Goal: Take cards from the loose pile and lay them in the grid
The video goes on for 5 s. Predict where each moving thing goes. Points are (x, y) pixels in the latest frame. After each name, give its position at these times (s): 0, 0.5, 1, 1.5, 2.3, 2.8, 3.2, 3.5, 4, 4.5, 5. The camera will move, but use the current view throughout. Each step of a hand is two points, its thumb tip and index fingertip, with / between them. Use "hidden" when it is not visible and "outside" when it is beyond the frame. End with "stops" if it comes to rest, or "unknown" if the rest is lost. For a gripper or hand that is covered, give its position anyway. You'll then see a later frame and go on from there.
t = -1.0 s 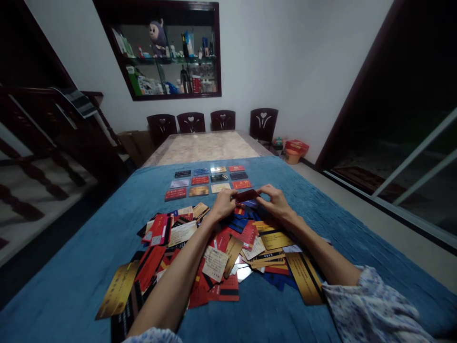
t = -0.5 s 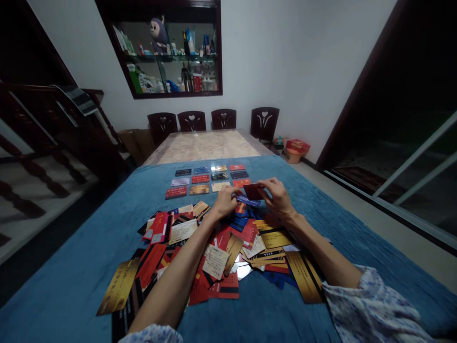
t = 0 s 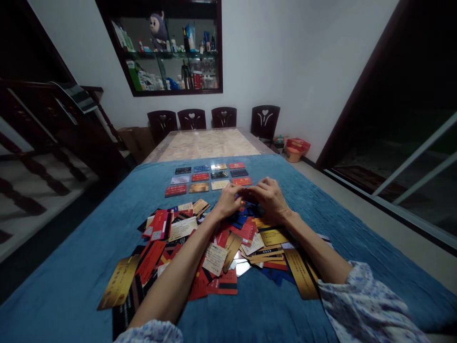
red card with white lettering: (247, 191) (245, 194) (242, 196) (244, 196) (244, 197) (234, 195) (214, 196) (201, 196) (183, 193) (175, 190) (175, 191)
left hand: (240, 198)/(247, 192) (236, 201)/(244, 187) (231, 198)/(238, 191) (233, 201)/(238, 189) (233, 204)/(238, 199) (224, 203)/(226, 197) (204, 203)/(209, 194) (191, 203)/(198, 194) (175, 202)/(181, 194) (169, 198)/(174, 191) (169, 198)/(173, 194)
right hand: (250, 193)/(246, 190) (253, 198)/(246, 190) (255, 203)/(245, 190) (255, 202)/(249, 190) (253, 203)/(249, 192) (243, 201)/(240, 191) (224, 202)/(221, 192) (212, 202)/(210, 193) (195, 200)/(193, 191) (187, 195)/(187, 189) (186, 195)/(187, 190)

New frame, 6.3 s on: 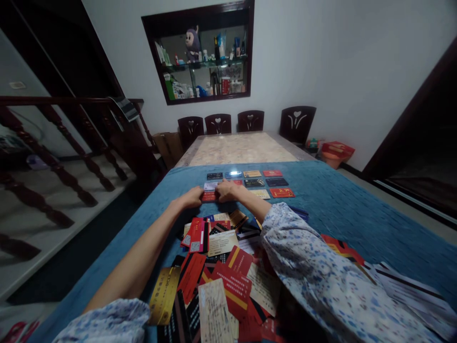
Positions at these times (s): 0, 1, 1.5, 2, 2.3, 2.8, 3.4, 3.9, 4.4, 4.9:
blue card with white lettering: hidden hidden (291, 209) (291, 209) (291, 209) (293, 210) (292, 210) (294, 208) (297, 204) (298, 203)
right hand: (220, 199)/(219, 197) (237, 194)/(232, 186) (280, 197)/(270, 188) (310, 211)/(300, 201) (306, 214)/(299, 205) (305, 221)/(294, 210) (306, 216)/(297, 212) (310, 208)/(302, 208) (312, 207)/(304, 202) (312, 210)/(306, 207)

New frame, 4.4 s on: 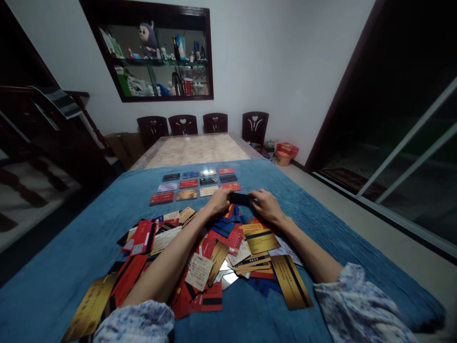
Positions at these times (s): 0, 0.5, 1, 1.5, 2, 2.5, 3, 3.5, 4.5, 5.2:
blue card with white lettering: (241, 198) (241, 197) (243, 195) (246, 196) (245, 198) (243, 198) (245, 197) (239, 199) (208, 194) (191, 180)
left hand: (227, 199)/(233, 199) (229, 198)/(234, 200) (232, 199)/(236, 201) (237, 198)/(242, 195) (232, 198)/(235, 198) (232, 199)/(238, 191) (234, 202)/(239, 192) (232, 204)/(232, 198) (202, 203)/(203, 197) (187, 188)/(188, 185)
right hand: (251, 199)/(246, 196) (252, 201)/(248, 200) (252, 194)/(249, 194) (247, 195)/(244, 194) (252, 199)/(246, 194) (252, 204)/(247, 192) (252, 204)/(249, 191) (247, 205)/(244, 194) (219, 201)/(216, 190) (203, 187)/(202, 181)

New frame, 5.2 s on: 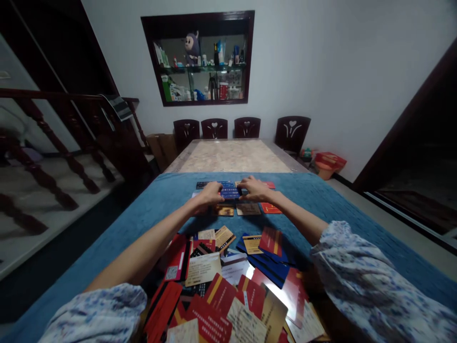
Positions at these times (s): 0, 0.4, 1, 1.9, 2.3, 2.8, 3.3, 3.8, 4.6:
blue card with white lettering: (229, 191) (226, 186) stops
left hand: (222, 199)/(223, 194) (219, 192)/(220, 188) (217, 189)/(219, 186) (217, 190)/(218, 189) (214, 188)/(217, 186) (221, 193)/(223, 193) (235, 211)/(236, 211) (259, 239)/(256, 236) (271, 257)/(261, 255)
right hand: (240, 200)/(238, 192) (236, 192)/(234, 186) (233, 188)/(231, 183) (233, 189)/(231, 185) (234, 188)/(231, 182) (241, 190)/(240, 191) (257, 205)/(258, 208) (277, 230)/(267, 226) (279, 243)/(271, 240)

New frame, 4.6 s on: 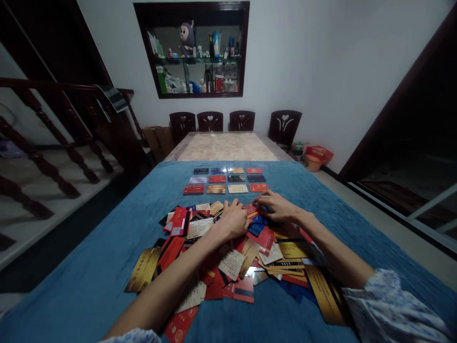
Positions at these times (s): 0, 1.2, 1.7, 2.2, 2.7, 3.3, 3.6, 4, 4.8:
red card with gold-striped back: (251, 211) (251, 211) (251, 211) (250, 206) (247, 204) (246, 205) (246, 206) (245, 205) (240, 206)
left hand: (253, 220)/(246, 221) (243, 217)/(241, 221) (241, 211)/(240, 219) (235, 209)/(246, 201) (234, 206)/(240, 201) (236, 212)/(239, 202) (236, 212)/(240, 203) (236, 212)/(238, 203) (228, 212)/(231, 208)
right hand: (261, 212)/(255, 211) (263, 211)/(258, 214) (263, 208)/(257, 210) (261, 206)/(254, 202) (258, 205)/(252, 200) (257, 209)/(248, 198) (256, 211)/(248, 197) (256, 211)/(248, 199) (250, 214)/(245, 203)

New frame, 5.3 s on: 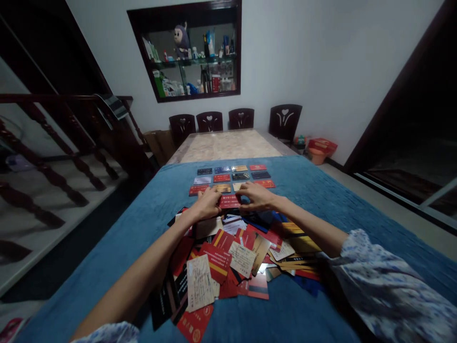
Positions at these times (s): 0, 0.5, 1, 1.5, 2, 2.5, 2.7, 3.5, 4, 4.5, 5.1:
red card with gold-striped back: (229, 202) (211, 195) (199, 189) stops
left hand: (219, 209)/(223, 203) (201, 203)/(206, 196) (192, 197)/(196, 192) (191, 196)/(195, 194) (190, 197)/(194, 195) unknown
right hand: (240, 208)/(238, 200) (222, 201)/(220, 194) (210, 196)/(211, 190) (208, 194)/(209, 189) (209, 194)/(209, 189) (210, 195)/(209, 190) (210, 195)/(209, 190) (214, 188)/(213, 184) (232, 188)/(231, 188) (244, 193)/(243, 196) (258, 205)/(257, 204)

